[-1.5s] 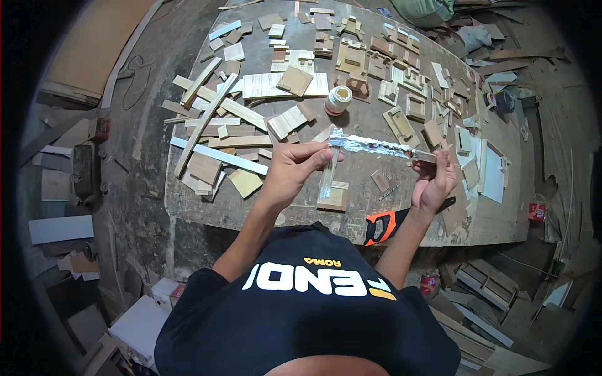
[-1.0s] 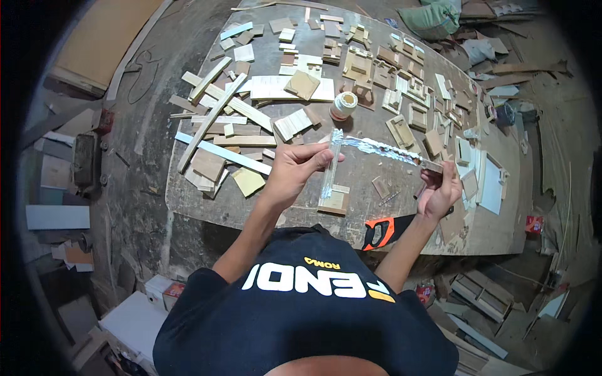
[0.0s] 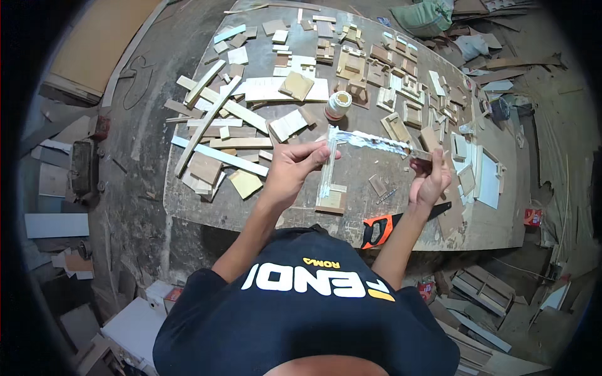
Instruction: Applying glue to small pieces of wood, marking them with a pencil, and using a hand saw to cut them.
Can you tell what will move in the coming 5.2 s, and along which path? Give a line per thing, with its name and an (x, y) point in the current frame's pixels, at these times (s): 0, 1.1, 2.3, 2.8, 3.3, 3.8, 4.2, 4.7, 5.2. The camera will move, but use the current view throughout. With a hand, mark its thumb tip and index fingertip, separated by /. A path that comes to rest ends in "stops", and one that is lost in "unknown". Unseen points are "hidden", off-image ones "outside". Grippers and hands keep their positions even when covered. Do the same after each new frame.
glue-coated wooden applicator stick: (384, 145) (352, 96) (346, 90) stops
short glued wood strip: (328, 164) (318, 163) (336, 188) (336, 188) (329, 187) stops
left hand: (326, 151)/(334, 147) (318, 153)/(315, 151) (333, 192)/(337, 188) (335, 192)/(339, 184) (311, 184)/(309, 183) (314, 185)/(312, 184) (314, 184)/(311, 183) (315, 183)/(311, 183) (318, 188)/(315, 183)
right hand: (440, 151)/(431, 152) (359, 94)/(368, 90) (345, 192)/(346, 190) (346, 192)/(348, 190) (347, 190)/(349, 190) (347, 191)/(349, 190) (346, 190)/(348, 190) (346, 189)/(348, 188) (344, 194)/(346, 190)

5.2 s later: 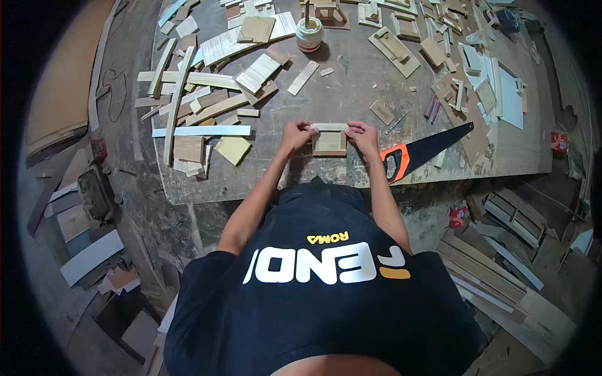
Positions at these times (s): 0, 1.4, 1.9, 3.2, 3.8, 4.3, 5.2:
long light-blue strip: (201, 131) (201, 131) (201, 131) (209, 112) (229, 99) (227, 104) (227, 104)
left hand: (315, 130)/(311, 125) (318, 131)/(316, 125) (298, 134)/(294, 131) (188, 166)/(187, 165) (186, 148)/(180, 147) (177, 148)/(172, 145) (159, 114)/(154, 109)
right hand: (345, 130)/(347, 125) (344, 133)/(342, 131) (343, 129)/(343, 128) (272, 106)/(267, 93) (283, 86)/(283, 67) (226, 151)/(222, 141) (227, 139)/(226, 132)

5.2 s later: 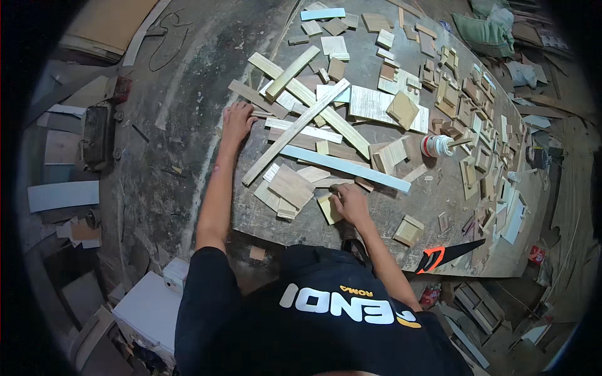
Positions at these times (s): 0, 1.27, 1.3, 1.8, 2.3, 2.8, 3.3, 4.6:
thin pale wood strip: (261, 114) (377, 239) (380, 243) (377, 277) (382, 278) (387, 267) (390, 267) (387, 262)
thin brownish wood strip: (261, 117) (365, 247) (366, 248) (364, 272) (367, 275) (370, 267) (371, 267) (375, 256)
left hand: (253, 117)/(251, 107) (374, 246)/(378, 235) (379, 249)/(383, 237) (386, 266)/(387, 262) (389, 268)/(390, 262) (390, 262)/(394, 255) (389, 268)/(395, 261) (385, 266)/(387, 259)
right hand: (334, 197)/(335, 189) (374, 252)/(376, 243) (374, 258)/(377, 248) (372, 271)/(377, 271) (379, 272)/(382, 272) (383, 265)/(384, 259) (382, 268)/(387, 263) (381, 268)/(390, 267)

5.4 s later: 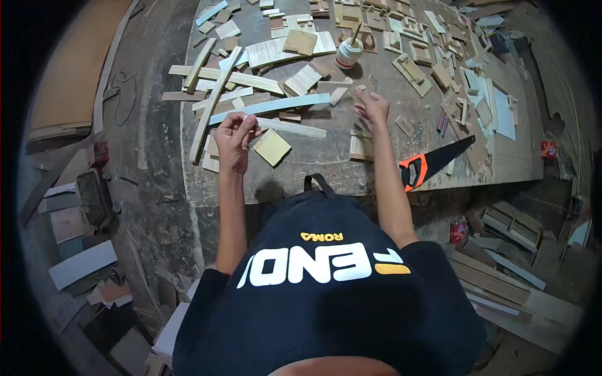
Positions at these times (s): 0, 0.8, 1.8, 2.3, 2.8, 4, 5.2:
thin pale wood strip: (285, 127) (364, 134) stops
left hand: (251, 119)/(247, 118) (345, 131)/(342, 132) (345, 133)/(341, 134) (345, 132)/(340, 133) (356, 142)/(362, 131) (359, 155)/(362, 137) (360, 126)/(357, 122)
right hand: (360, 92)/(362, 97) (384, 133)/(384, 132) (380, 135)/(380, 133) (379, 136)/(378, 136) stops

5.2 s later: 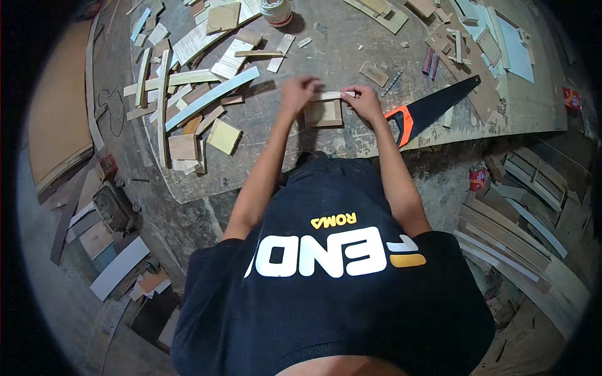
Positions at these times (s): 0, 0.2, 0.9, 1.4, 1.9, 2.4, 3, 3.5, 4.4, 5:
teal patterned pencil: (391, 84) (391, 84) (391, 84) (391, 84) (391, 84) (391, 84) (391, 84) (388, 87) (366, 90) (363, 89)
left hand: (317, 86)/(314, 81) (285, 91)/(284, 89) (299, 99)/(298, 98) (303, 96)/(298, 98) (333, 95)/(332, 89) stops
right hand: (343, 96)/(343, 92) (343, 96)/(345, 92) (344, 93)/(344, 91) (343, 95)/(344, 92) (342, 95)/(344, 92) (350, 81)/(355, 78) (454, 93)/(453, 91) (396, 86)/(395, 80) (349, 91)/(348, 92) (345, 95)/(348, 96)

